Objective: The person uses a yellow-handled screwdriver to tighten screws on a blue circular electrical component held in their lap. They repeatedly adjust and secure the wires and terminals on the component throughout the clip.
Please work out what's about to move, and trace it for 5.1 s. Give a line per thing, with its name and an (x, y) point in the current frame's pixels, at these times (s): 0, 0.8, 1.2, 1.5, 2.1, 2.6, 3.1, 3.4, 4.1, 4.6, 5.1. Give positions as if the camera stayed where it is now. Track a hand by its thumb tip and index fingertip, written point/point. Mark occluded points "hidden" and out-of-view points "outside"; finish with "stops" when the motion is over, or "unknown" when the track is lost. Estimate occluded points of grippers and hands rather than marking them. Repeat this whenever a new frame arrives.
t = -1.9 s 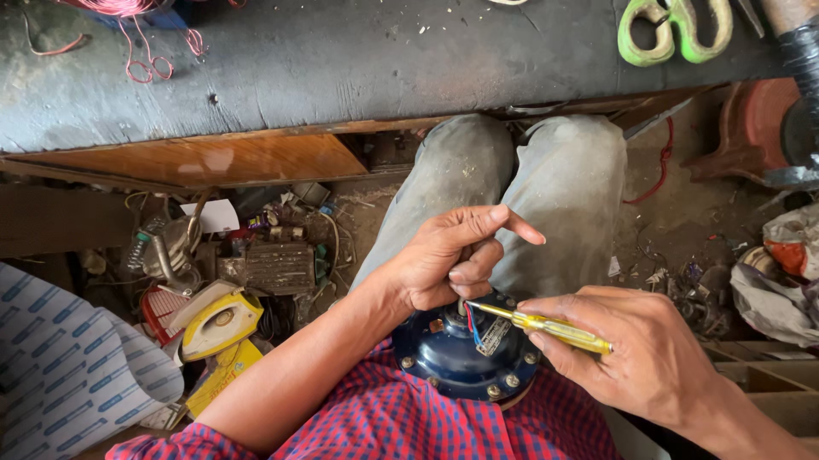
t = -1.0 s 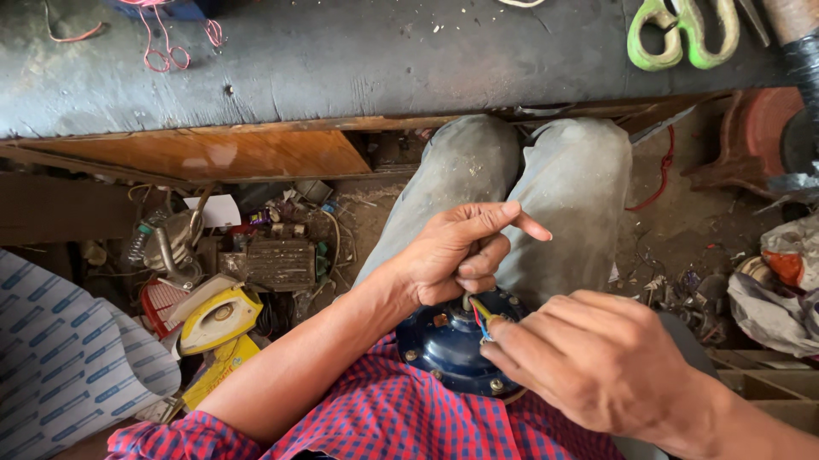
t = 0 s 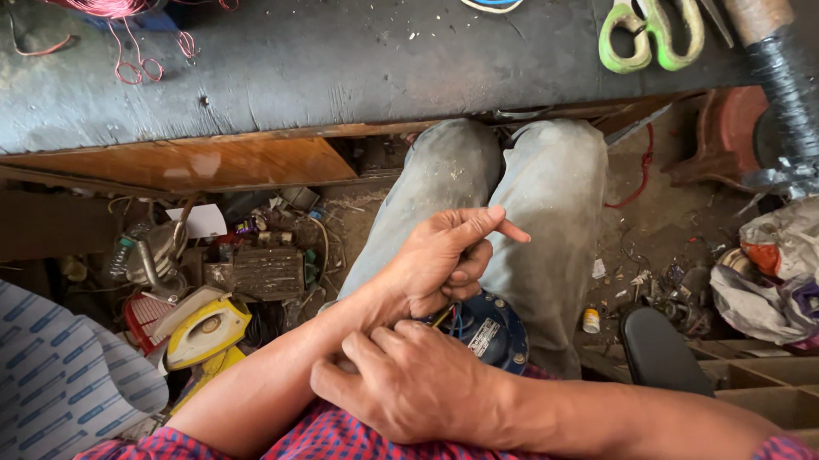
yellow-handled screwdriver: (439, 321) (482, 354) (541, 331) (526, 335) (487, 337) (506, 345) (471, 335) (505, 326) (538, 310) stops
blue circular fan motor: (476, 335) (447, 340) (461, 339) (459, 340) (456, 340) (457, 339) (441, 342) (458, 339) stops
left hand: (495, 209)/(516, 240) (461, 285)/(480, 255) (470, 277)/(482, 243) (469, 278)/(483, 246) (472, 279)/(484, 248) (473, 279)/(485, 248) (474, 274)/(487, 244) (472, 275)/(486, 244) (476, 272)/(486, 228) (473, 263)/(490, 204) (490, 206)/(520, 207)
right hand: (344, 386)/(340, 365) (484, 396)/(465, 374) (528, 343)/(544, 339) (513, 346)/(531, 346) (478, 365)/(486, 357) (490, 347)/(508, 355) (455, 350)/(455, 340) (497, 338)/(510, 337) (522, 323)/(545, 322) (525, 324)/(542, 313) (528, 326)/(522, 296)

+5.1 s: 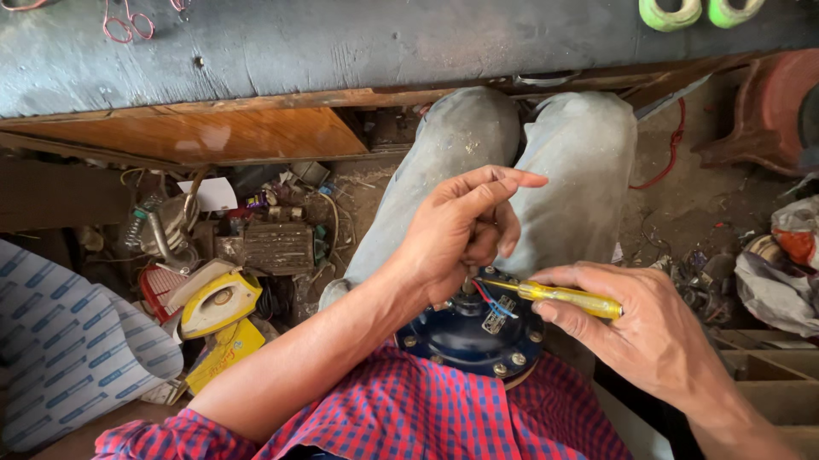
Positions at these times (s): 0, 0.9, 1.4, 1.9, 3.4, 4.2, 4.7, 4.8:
yellow-handled screwdriver: (550, 294) (546, 336) (575, 368) (579, 358) (502, 389) (540, 397) (550, 340) (552, 347)
blue circular fan motor: (468, 327) (471, 353) (488, 354) (487, 321) (470, 297) (463, 365) (472, 352) (472, 364)
left hand: (505, 181)/(538, 183) (503, 226)/(535, 230) (514, 312)/(512, 278) (509, 264)/(506, 249) (518, 243)/(521, 233) (523, 311)/(559, 279) (576, 301)/(600, 294) (597, 323)/(621, 309)
right hand: (541, 311)/(535, 278) (535, 356)/(533, 316) (559, 384)/(556, 341) (570, 382)/(550, 347) (488, 376)/(487, 374) (535, 407)/(534, 372) (535, 360)/(529, 313) (538, 363)/(526, 318)

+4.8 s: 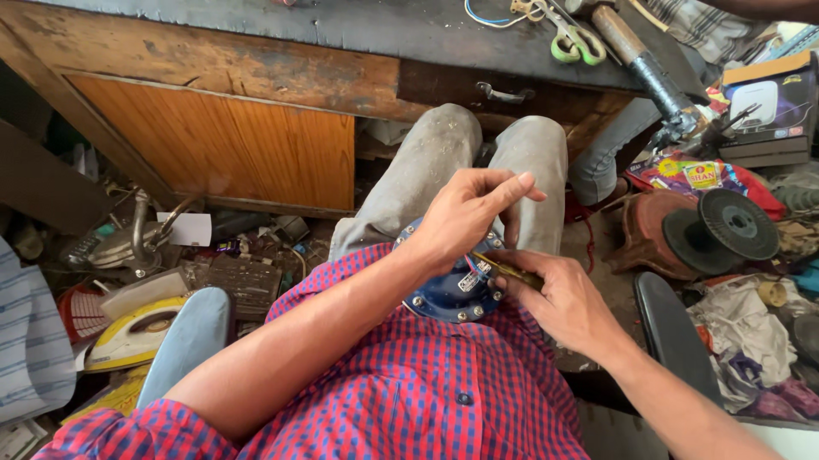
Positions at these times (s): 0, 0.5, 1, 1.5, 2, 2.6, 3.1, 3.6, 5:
yellow-handled screwdriver: (508, 270) (506, 265) (496, 250) (507, 240) (537, 234) (536, 213) (504, 206) (503, 199) (511, 200)
left hand: (532, 178)/(545, 201) (516, 191)/(532, 212) (506, 171)/(516, 211) (492, 166)/(507, 200) (472, 234)/(490, 218) (452, 252)/(485, 200) (452, 249)/(487, 198) (451, 249)/(486, 199) (472, 243)/(484, 232)
right hand: (500, 280)/(489, 254) (501, 278)/(494, 258) (503, 266)/(491, 251) (516, 257)/(488, 253) (554, 247)/(536, 220) (538, 220)/(576, 170) (499, 212)/(522, 160) (496, 207)/(519, 151) (502, 205)/(531, 153)

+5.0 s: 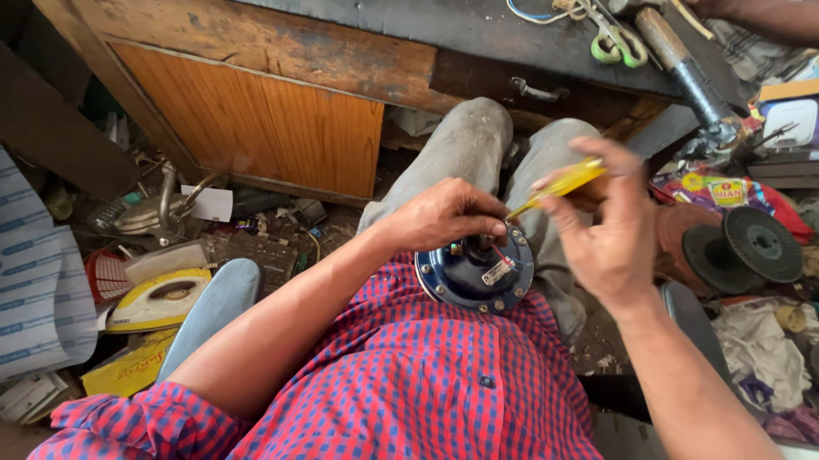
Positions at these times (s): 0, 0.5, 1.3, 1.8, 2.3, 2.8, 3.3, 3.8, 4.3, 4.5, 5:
yellow-handled screwdriver: (553, 190) (588, 195) (562, 198) (534, 215) (532, 231) (530, 265) (532, 260) (517, 241) (536, 240) (535, 248) (528, 266)
blue circular fan motor: (475, 263) (475, 261) (484, 239) (481, 242) (476, 246) (470, 267) (477, 270) stops
left hand: (503, 232)/(515, 223) (499, 228)/(523, 197) (516, 177)/(543, 154) (514, 181)/(540, 154) (510, 185)/(537, 160) (495, 232)/(543, 188) (544, 191)/(559, 197) (515, 169)/(533, 205) (508, 163)/(523, 210) (512, 164)/(524, 216) (513, 167)/(521, 217)
right hand: (543, 195)/(580, 145) (582, 193)/(613, 137) (551, 199)/(592, 183) (515, 217)/(544, 211) (520, 232)/(533, 219) (531, 274)/(530, 246) (534, 274)/(535, 258) (542, 257)/(512, 245) (540, 258)/(511, 248) (533, 265)/(512, 252) (529, 279)/(511, 261)

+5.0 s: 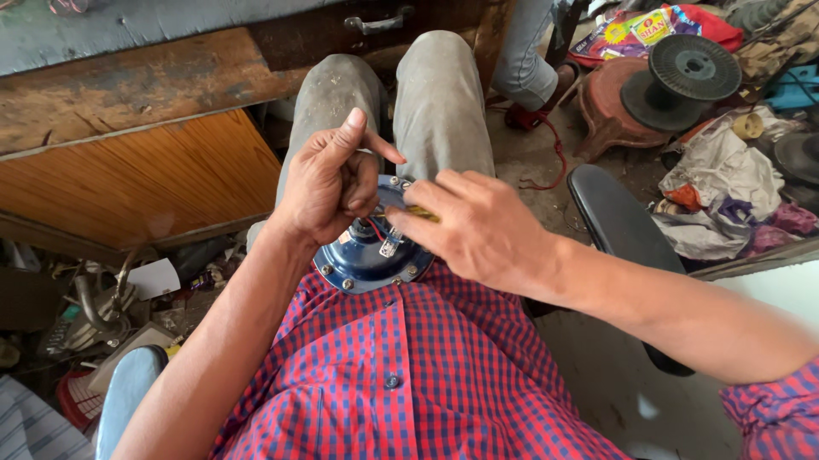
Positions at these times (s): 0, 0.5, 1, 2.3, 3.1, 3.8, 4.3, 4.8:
yellow-handled screwdriver: (415, 211) (406, 200) (421, 197) (463, 151) outside outside outside outside
blue circular fan motor: (372, 240) (375, 239) (378, 239) (404, 174) outside outside outside outside
left hand: (351, 110)/(392, 160) (352, 115)/(389, 162) (356, 120)/(388, 161) (397, 148)/(395, 143) outside outside outside outside
right hand: (420, 225)/(395, 214) (417, 210)/(393, 204) (431, 203)/(411, 203) (464, 171)/(471, 141) outside outside outside outside

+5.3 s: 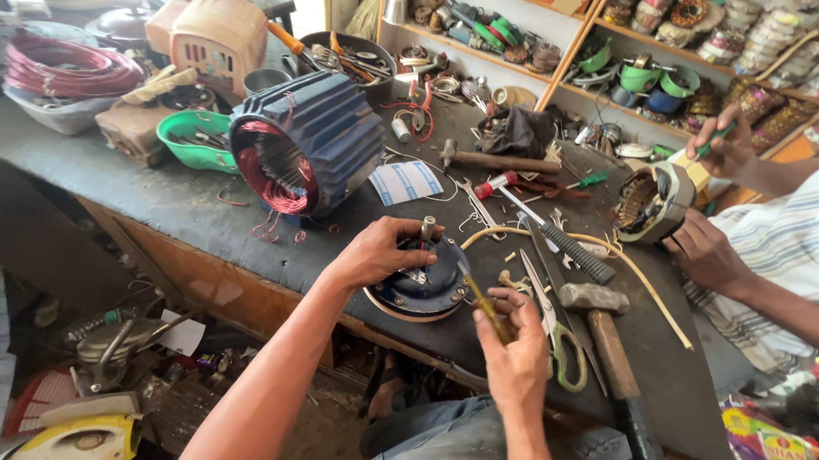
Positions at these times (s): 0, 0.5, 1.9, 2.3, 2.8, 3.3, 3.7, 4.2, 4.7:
yellow-handled screwdriver: (481, 302) (467, 295) (420, 290) (404, 282) (408, 290) (417, 299) (404, 278) (402, 262) (446, 304)
blue circular fan motor: (420, 275) (414, 281) (406, 285) (401, 285) (399, 279) (402, 281) (399, 284) (392, 289) (419, 277)
left hand: (434, 262)/(437, 232) (434, 264)/(438, 238) (439, 264)/(437, 241) (437, 263)/(434, 241) (438, 238)/(459, 221) (437, 235)/(449, 216) (441, 234)/(449, 212) (440, 229)/(447, 210) (442, 228)/(449, 218)
right hand: (478, 313)/(488, 289) (465, 307)/(476, 286) (414, 300)/(416, 281) (401, 293)/(393, 274) (405, 291)/(399, 274) (413, 290)/(406, 279) (409, 291)/(390, 278) (388, 272)/(382, 254) (430, 292)/(434, 290)

